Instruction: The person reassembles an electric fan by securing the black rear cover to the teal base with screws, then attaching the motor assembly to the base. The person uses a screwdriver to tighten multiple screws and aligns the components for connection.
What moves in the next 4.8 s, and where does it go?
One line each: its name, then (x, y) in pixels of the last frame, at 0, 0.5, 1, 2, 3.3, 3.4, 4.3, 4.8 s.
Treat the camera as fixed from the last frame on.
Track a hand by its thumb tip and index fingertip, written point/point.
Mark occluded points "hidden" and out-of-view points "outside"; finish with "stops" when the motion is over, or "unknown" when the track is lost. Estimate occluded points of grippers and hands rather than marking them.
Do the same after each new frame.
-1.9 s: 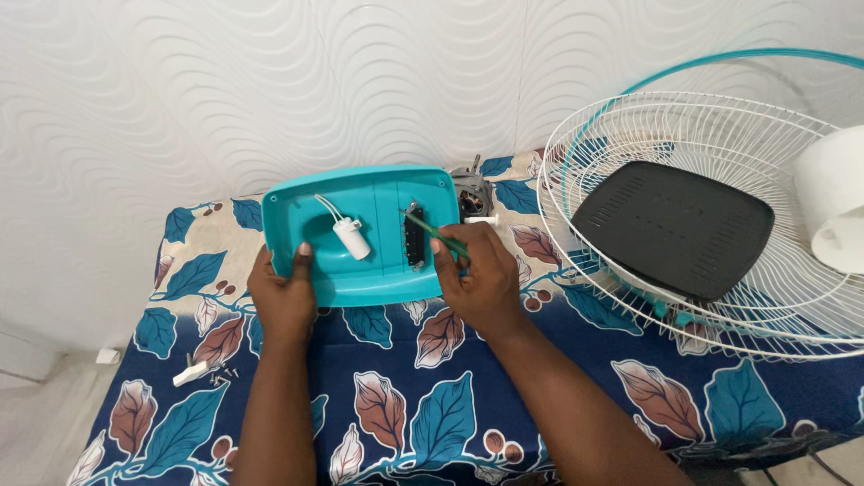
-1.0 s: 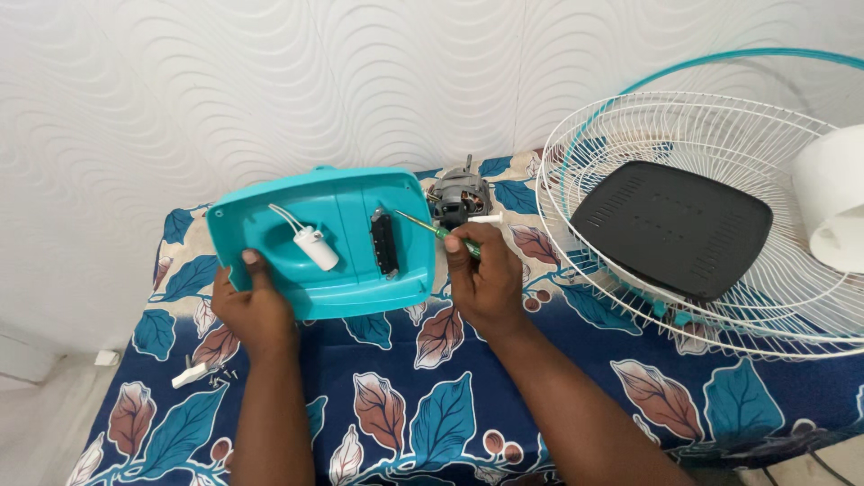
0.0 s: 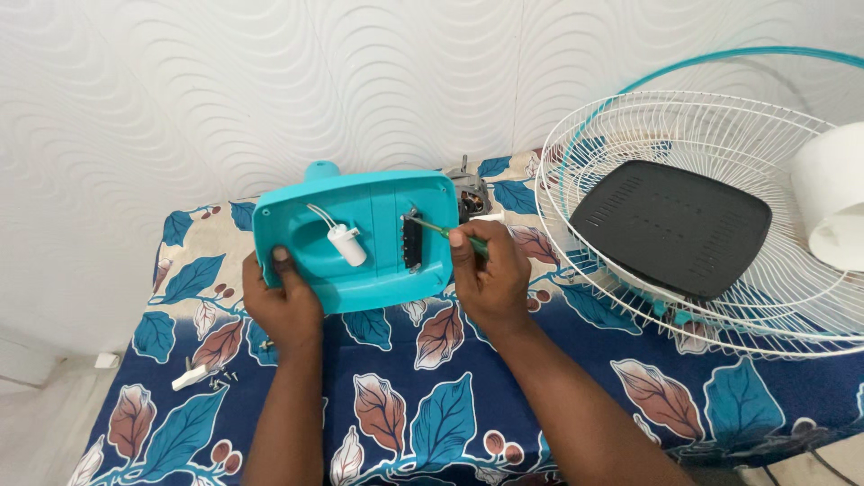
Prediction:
teal fan base: (354, 242) (373, 236) stops
green screwdriver: (448, 234) (473, 228) (465, 226) (463, 231) (463, 230) (464, 231) (462, 230) (467, 242)
left hand: (280, 246)/(280, 244) (319, 246)/(300, 241) stops
right hand: (453, 237)/(463, 235) (464, 229)/(475, 219) (459, 233)/(469, 219) (453, 236)/(468, 227) (456, 236)/(464, 223) (455, 236)/(463, 223) (451, 234)/(463, 220) (452, 231)/(477, 252)

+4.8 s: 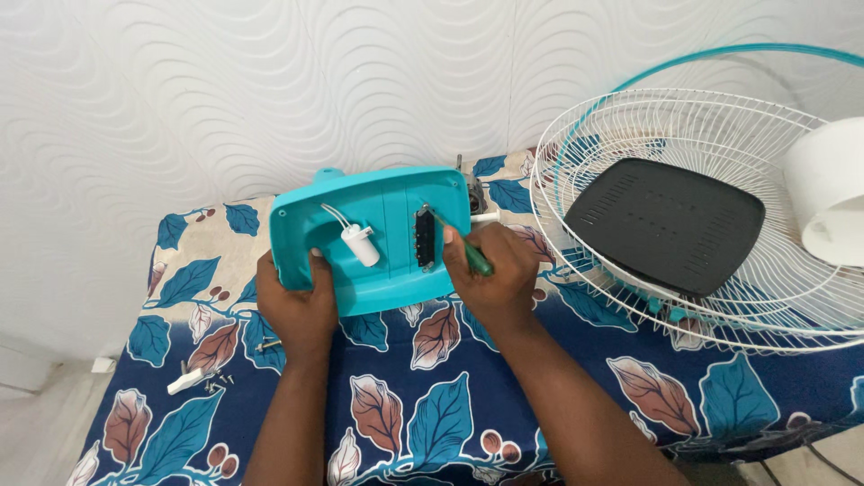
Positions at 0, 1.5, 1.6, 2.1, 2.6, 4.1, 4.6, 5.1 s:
right hand: (447, 232)/(472, 253) (444, 234)/(456, 223) (445, 233)/(456, 223) (446, 229)/(458, 227) (448, 228)/(459, 233) (446, 231)/(454, 227) stops

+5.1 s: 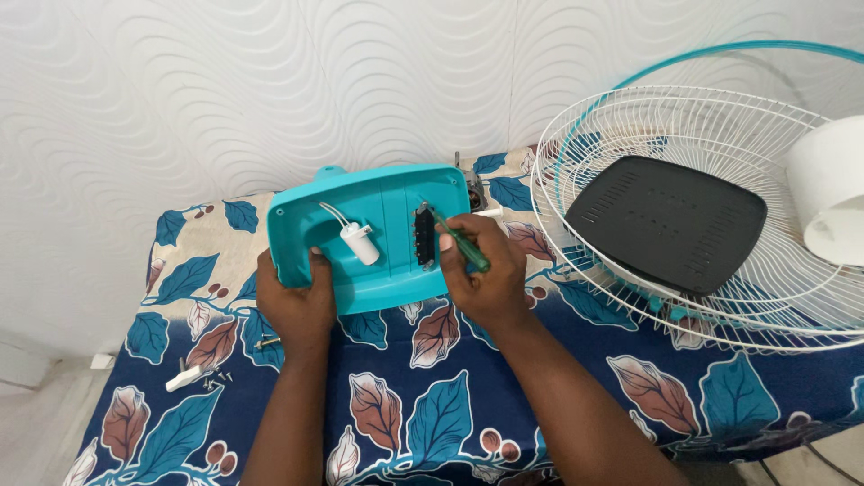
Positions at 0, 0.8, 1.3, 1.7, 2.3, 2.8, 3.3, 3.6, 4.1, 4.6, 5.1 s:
teal fan base: (369, 239) (368, 239) (368, 239) (368, 240) (368, 239) (370, 240) (368, 238) (361, 243) (357, 249) (344, 257) (332, 259)
green screwdriver: (458, 238) (460, 236) (458, 238) (458, 238) (459, 235) (458, 236) (469, 243) (507, 232) (476, 232) (471, 242) (503, 233)
metal fan motor: (475, 192) (475, 192) (475, 192) (475, 192) (475, 192) (475, 192) (475, 192) (475, 192) (475, 192) (475, 192) (446, 204)
left hand: (318, 247)/(296, 244) (316, 249)/(296, 245) (317, 249)/(297, 247) (316, 249)/(296, 245) (316, 247)/(296, 248) (317, 248)/(296, 244) (315, 250)/(295, 246) (305, 249)/(285, 250) (310, 247)/(291, 257) (300, 246)/(249, 253) (263, 264)/(237, 256)
right hand: (444, 237)/(451, 223) (442, 234)/(451, 224) (437, 235)/(452, 225) (438, 234)/(453, 225) (439, 233)/(453, 224) (438, 236)/(451, 224) (442, 232)/(462, 241) (488, 209)/(489, 210) (452, 220)/(460, 225) (434, 251)/(454, 235) (480, 216)/(491, 222)

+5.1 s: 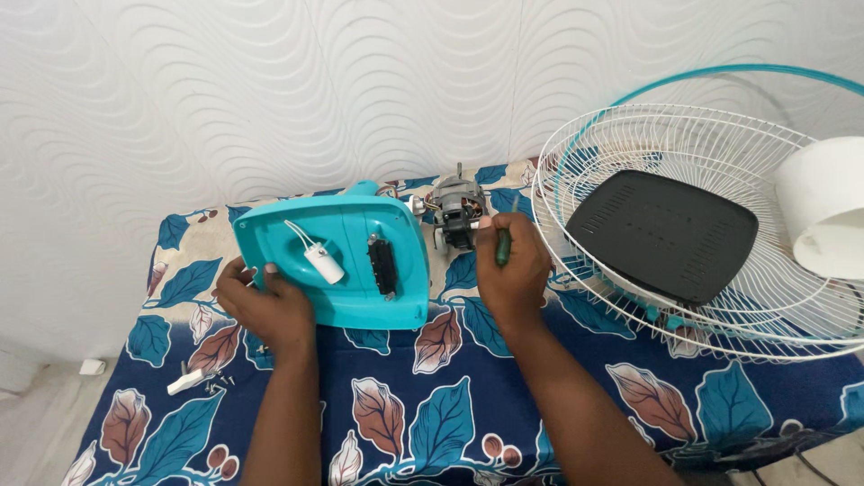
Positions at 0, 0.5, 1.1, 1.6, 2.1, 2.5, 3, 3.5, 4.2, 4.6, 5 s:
teal fan base: (336, 262) (333, 258) (331, 259) (335, 259) (342, 258) (339, 257) (341, 258) (341, 259) (387, 254) stops
green screwdriver: (505, 239) (510, 232) (509, 231) (507, 230) (499, 232) (493, 239) (522, 217) (550, 212) (585, 206) (588, 207) (622, 189)
black vented cover plate: (661, 238) (661, 238) (661, 238) (661, 238) (661, 238) (661, 238) (661, 238) (670, 240) (678, 245) (682, 245) (651, 186)
left hand: (269, 265)/(244, 258) (268, 270)/(248, 263) (267, 270)/(247, 265) (268, 269)/(250, 264) (270, 262)/(256, 246) (272, 273)/(248, 246) (281, 268)/(251, 248) (281, 270)/(252, 249) (301, 259)/(303, 259) (298, 259)/(299, 255) (308, 261)/(269, 247)
right hand: (483, 222)/(494, 228) (498, 223)/(512, 206) (494, 221)/(504, 214) (495, 226)/(504, 211) (489, 236)/(491, 217) (481, 235)/(483, 218) (503, 221)/(515, 199) (559, 197)/(575, 198) (578, 233)/(595, 203) (583, 232)/(607, 206) (592, 196)/(615, 179)

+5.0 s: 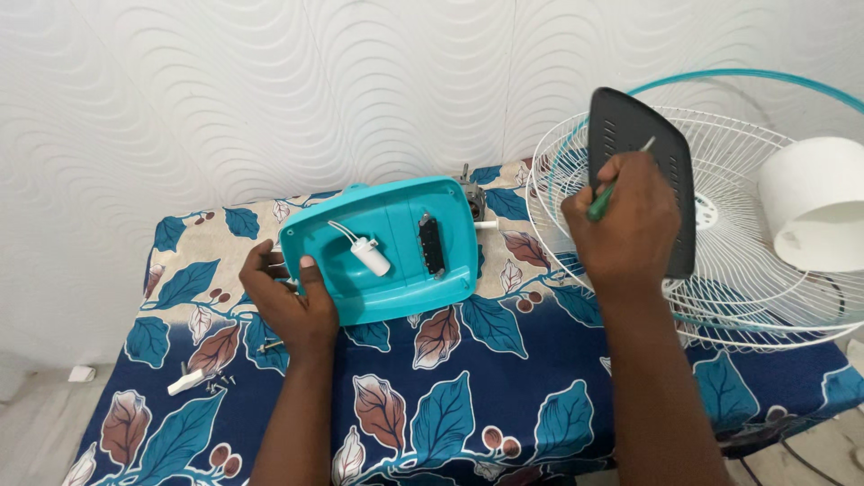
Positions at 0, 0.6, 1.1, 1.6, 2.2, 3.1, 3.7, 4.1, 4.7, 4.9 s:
teal fan base: (381, 251) (350, 258) (355, 260) (360, 261) (360, 260) (316, 229) (336, 212) (340, 203) (363, 193) (366, 191)
green screwdriver: (614, 186) (522, 302) (506, 343) (689, 287) (771, 357) (541, 214) (490, 241) stops
black vented cover plate: (643, 182) (517, 203) (440, 227) (503, 234) (540, 256) (410, 270) (382, 268) (383, 264) stops
left hand: (308, 259)/(269, 246) (353, 264)/(329, 247) (344, 266)/(313, 234) (342, 270)/(329, 237) (340, 271)/(341, 242) (311, 262)/(320, 255) (285, 258)/(289, 256) (286, 256)/(280, 251) (296, 249)/(284, 242) (290, 248)/(286, 245)
right hand: (586, 194)/(608, 177) (490, 291)/(507, 305) (458, 331)/(480, 356) (599, 259)/(645, 292) (701, 262)/(745, 286) (510, 188)/(532, 196) (462, 228)/(479, 233) (462, 226)/(481, 226) stops

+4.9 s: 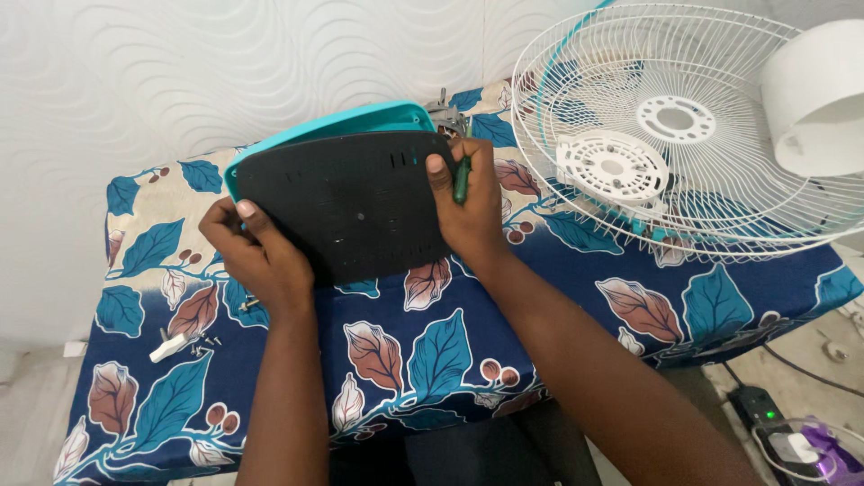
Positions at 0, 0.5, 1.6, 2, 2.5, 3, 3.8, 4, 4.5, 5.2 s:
teal fan base: (321, 132) (312, 127) (290, 118) (211, 170) (198, 178) (289, 223) (259, 197) (203, 175) stops
green screwdriver: (462, 173) (470, 167) (479, 158) (488, 152) (502, 152) (498, 156) (504, 154) (505, 153) (510, 152) (485, 163)
black vented cover plate: (348, 208) (354, 207) (356, 207) (367, 198) (376, 191) (358, 124) (357, 67) (350, 95) (384, 178) (375, 195)
left hand: (243, 205)/(240, 202) (246, 206)/(247, 219) (238, 209)/(242, 214) (234, 212)/(240, 214) (232, 220)/(239, 209) (241, 217)/(244, 195) (341, 224)/(325, 198) (346, 222)/(328, 205) (278, 217)/(287, 202) (277, 209)/(250, 202)
right hand: (432, 162)/(451, 158) (438, 155)/(461, 157) (443, 161)/(459, 149) (463, 142)/(467, 137) (482, 135)/(471, 135) (482, 138)/(469, 138) (469, 154)/(458, 138) (469, 175)/(447, 152) (492, 141)/(482, 139) (459, 161)/(470, 174)

